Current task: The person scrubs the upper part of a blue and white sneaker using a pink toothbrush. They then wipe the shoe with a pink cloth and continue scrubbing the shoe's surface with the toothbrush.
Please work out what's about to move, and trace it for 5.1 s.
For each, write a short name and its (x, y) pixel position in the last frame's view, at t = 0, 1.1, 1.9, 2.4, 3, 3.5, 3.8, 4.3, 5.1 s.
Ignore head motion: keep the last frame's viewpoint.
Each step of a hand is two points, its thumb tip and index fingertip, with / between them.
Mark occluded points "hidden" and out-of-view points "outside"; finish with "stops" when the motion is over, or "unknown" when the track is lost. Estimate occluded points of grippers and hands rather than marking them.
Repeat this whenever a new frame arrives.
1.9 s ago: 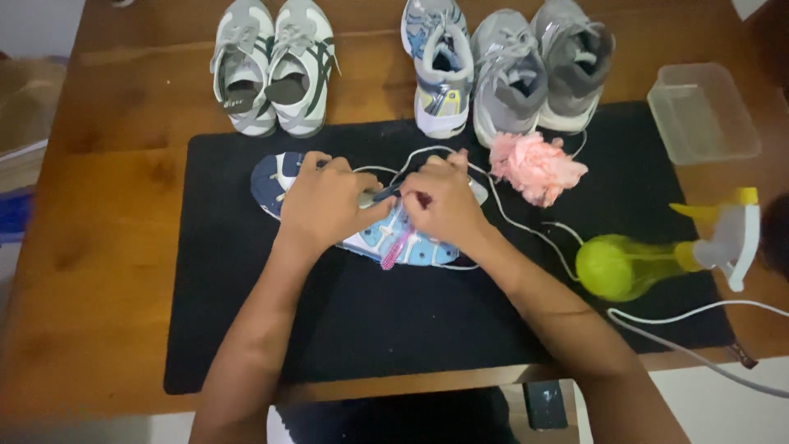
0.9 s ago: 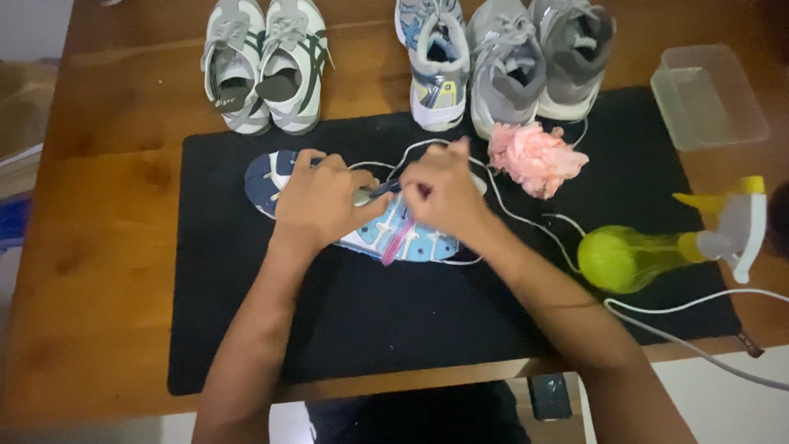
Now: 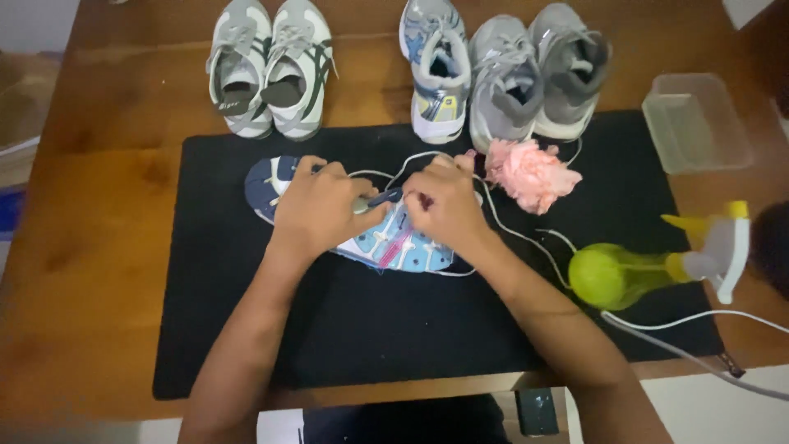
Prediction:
pink toothbrush: (411, 227) (426, 208) (406, 234) (424, 226) (431, 213) (419, 233) (420, 229) (415, 234) (408, 231)
right hand: (412, 187)/(409, 201) (433, 170)/(426, 183) (408, 195)/(406, 208) (421, 189)/(418, 204) (429, 176)/(426, 190) (421, 190)/(418, 205) (421, 186)/(420, 201) (414, 190)/(415, 205) (412, 193)/(410, 205)

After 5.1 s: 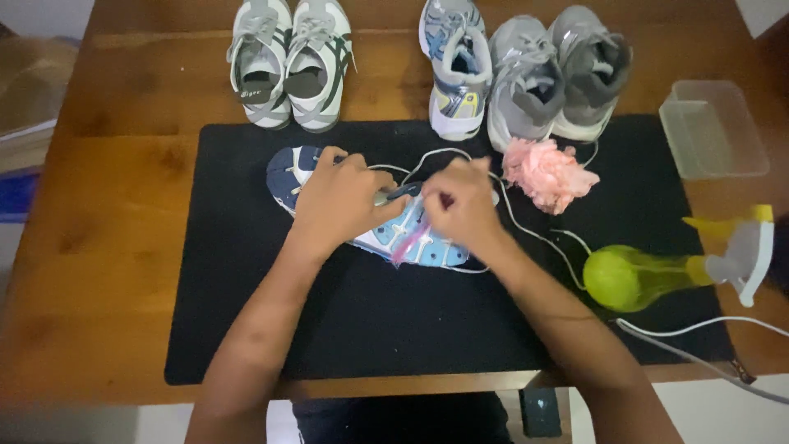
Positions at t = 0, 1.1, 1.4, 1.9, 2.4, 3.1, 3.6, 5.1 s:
pink toothbrush: (424, 226) (457, 194) (453, 193) (457, 180) (456, 178) (439, 205) (448, 185) (451, 188)
left hand: (408, 197)/(387, 191) (394, 190)/(385, 189) (392, 184)/(383, 189) stops
right hand: (429, 188)/(427, 200) (465, 159)/(460, 174) (461, 162)/(458, 174) (462, 149)/(458, 163) (462, 149)/(459, 158) (446, 171)/(444, 184) (461, 155)/(458, 165) (459, 159)/(455, 172)

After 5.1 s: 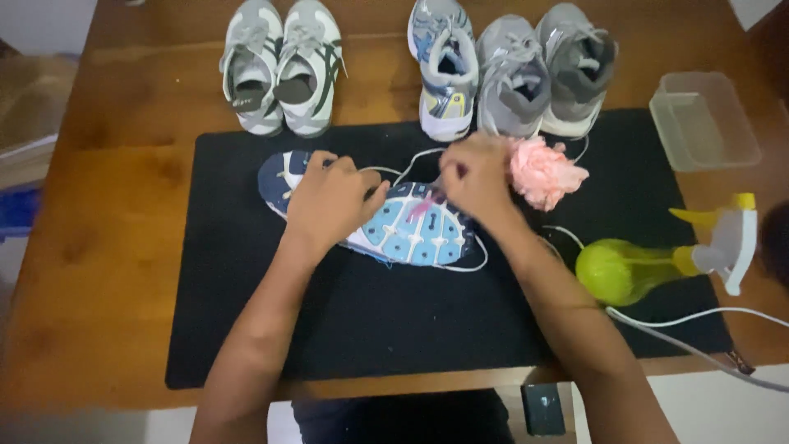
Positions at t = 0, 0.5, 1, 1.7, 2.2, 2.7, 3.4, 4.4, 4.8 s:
pink toothbrush: (441, 190) (447, 180) (445, 181) (433, 202) (434, 199) (456, 194) (437, 186) (432, 190) (419, 205)
right hand: (448, 161)/(445, 174) (453, 146)/(449, 159) (451, 150)/(448, 160) (436, 170)/(433, 183) (437, 167)/(433, 179) (444, 162)/(442, 170) (438, 158)/(457, 178) (434, 163)/(448, 180) (421, 180)/(436, 197)

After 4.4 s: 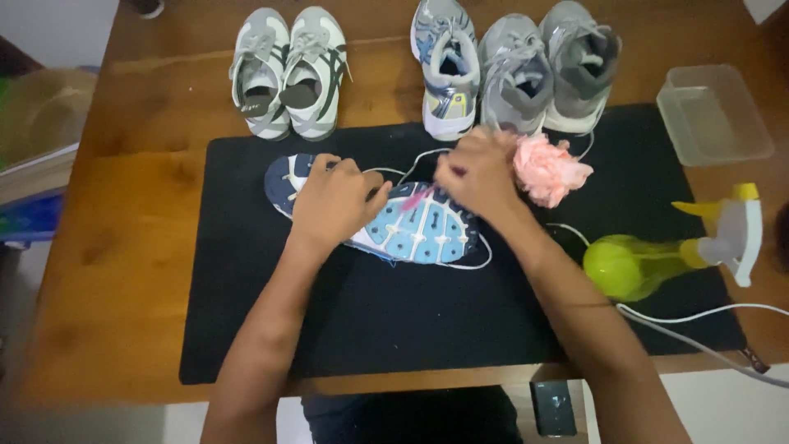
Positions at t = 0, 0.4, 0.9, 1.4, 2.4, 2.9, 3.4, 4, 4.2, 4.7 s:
pink toothbrush: (438, 185) (425, 200) (434, 192) (419, 210) (428, 198) (410, 218) (437, 185) (439, 193) (414, 223) (433, 189)
right hand: (439, 158)/(454, 175) (426, 176)/(441, 192) (432, 160)/(450, 178) (416, 177)/(436, 196) (421, 172)/(442, 187) (420, 165)/(442, 184) (431, 158)/(456, 177) (432, 163)/(456, 186) (407, 192)/(428, 209) (431, 160)/(453, 183)

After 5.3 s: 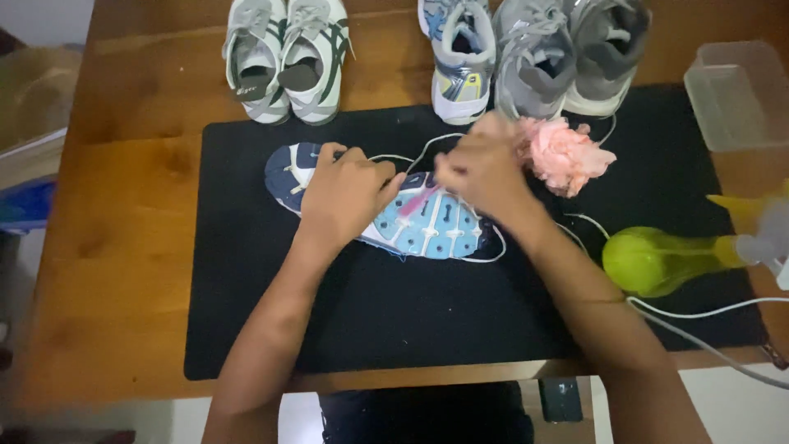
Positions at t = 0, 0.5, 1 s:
blue and white sneaker: (380, 205) (377, 213) (396, 219)
left hand: (398, 180)/(389, 183) (378, 248)/(387, 170) (405, 269)/(421, 196)
right hand: (436, 158)/(455, 178) (452, 155)/(471, 183) (458, 165)/(477, 183)

